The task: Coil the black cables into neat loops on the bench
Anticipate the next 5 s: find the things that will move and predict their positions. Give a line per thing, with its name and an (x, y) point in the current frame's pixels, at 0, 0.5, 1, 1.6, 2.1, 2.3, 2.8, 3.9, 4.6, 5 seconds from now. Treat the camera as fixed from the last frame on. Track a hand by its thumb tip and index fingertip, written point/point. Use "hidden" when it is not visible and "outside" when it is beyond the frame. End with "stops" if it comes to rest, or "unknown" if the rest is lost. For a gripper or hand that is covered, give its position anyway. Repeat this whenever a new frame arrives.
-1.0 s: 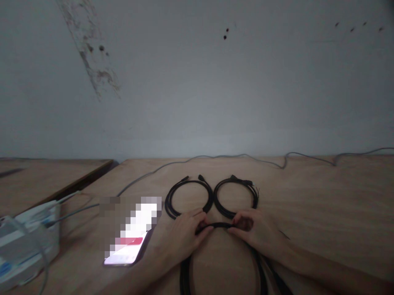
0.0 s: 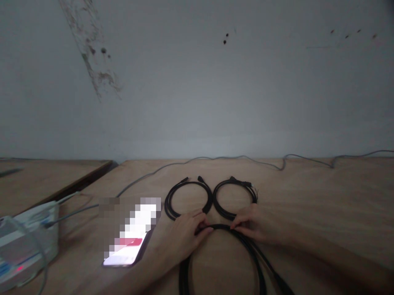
right hand: (236, 229)/(230, 233) (239, 231)/(229, 236) (237, 225)/(230, 232) (240, 226)/(229, 220) (229, 230)/(235, 233) (231, 230)/(238, 234) (237, 232)/(232, 238) (233, 230)/(236, 232) (237, 232)/(233, 235) (236, 230)/(235, 231)

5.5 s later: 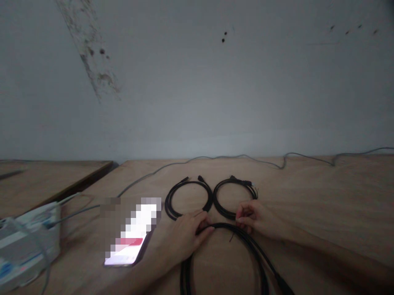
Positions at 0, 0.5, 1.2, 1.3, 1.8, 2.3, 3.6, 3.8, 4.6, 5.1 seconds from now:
right hand: (235, 221)/(237, 223) (237, 229)/(232, 226) (234, 225)/(232, 228) (234, 226)/(232, 230) (241, 244)/(227, 232) (237, 235)/(230, 233) (233, 229)/(226, 226) (232, 230)/(227, 226) (234, 230)/(229, 225) (231, 229)/(231, 223)

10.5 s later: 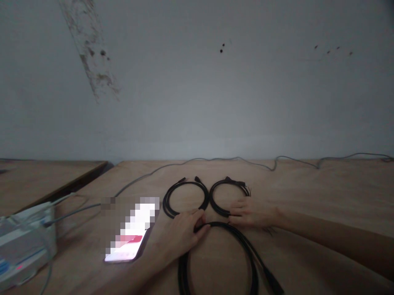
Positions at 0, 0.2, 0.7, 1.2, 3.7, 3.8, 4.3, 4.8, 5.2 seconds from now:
coiled black cable: (218, 265) (218, 264) (217, 262) (218, 257) (229, 229) (229, 223) (230, 196) (229, 197) (230, 193)
left hand: (207, 226)/(200, 228) (205, 225)/(200, 228) (204, 225)/(199, 228) (203, 220)/(198, 225) (192, 211)/(188, 223) (192, 212)/(188, 223) (192, 214)/(188, 224) (194, 217)/(191, 213) (192, 216)/(191, 217)
right hand: (234, 224)/(227, 223) (229, 220)/(228, 224) (227, 217)/(237, 225) (240, 237)/(244, 237) (230, 257)/(235, 262) (232, 252)/(236, 255) (233, 213)/(235, 213) (235, 220)/(234, 211) (232, 215)/(227, 211)

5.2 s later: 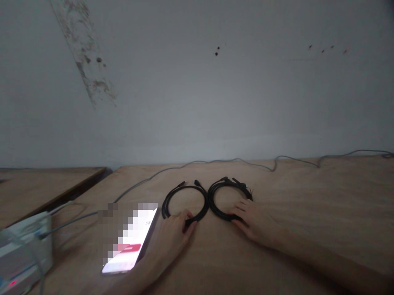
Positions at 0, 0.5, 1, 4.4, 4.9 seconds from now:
coiled black cable: (185, 204) (189, 228) (194, 235) (227, 260) (227, 261)
left hand: (193, 222)/(192, 222) (208, 243)/(200, 248) (193, 218)/(191, 216) (207, 229)/(196, 235) (205, 229)/(197, 232)

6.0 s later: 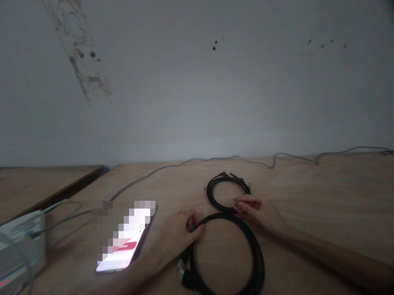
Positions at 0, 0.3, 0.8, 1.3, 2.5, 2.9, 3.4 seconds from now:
right hand: (237, 202)/(233, 201) (234, 204)/(228, 204) (235, 205)/(228, 206) (237, 205)/(229, 204) (232, 216)/(229, 214) (234, 213)/(228, 211) (237, 212)/(232, 215)

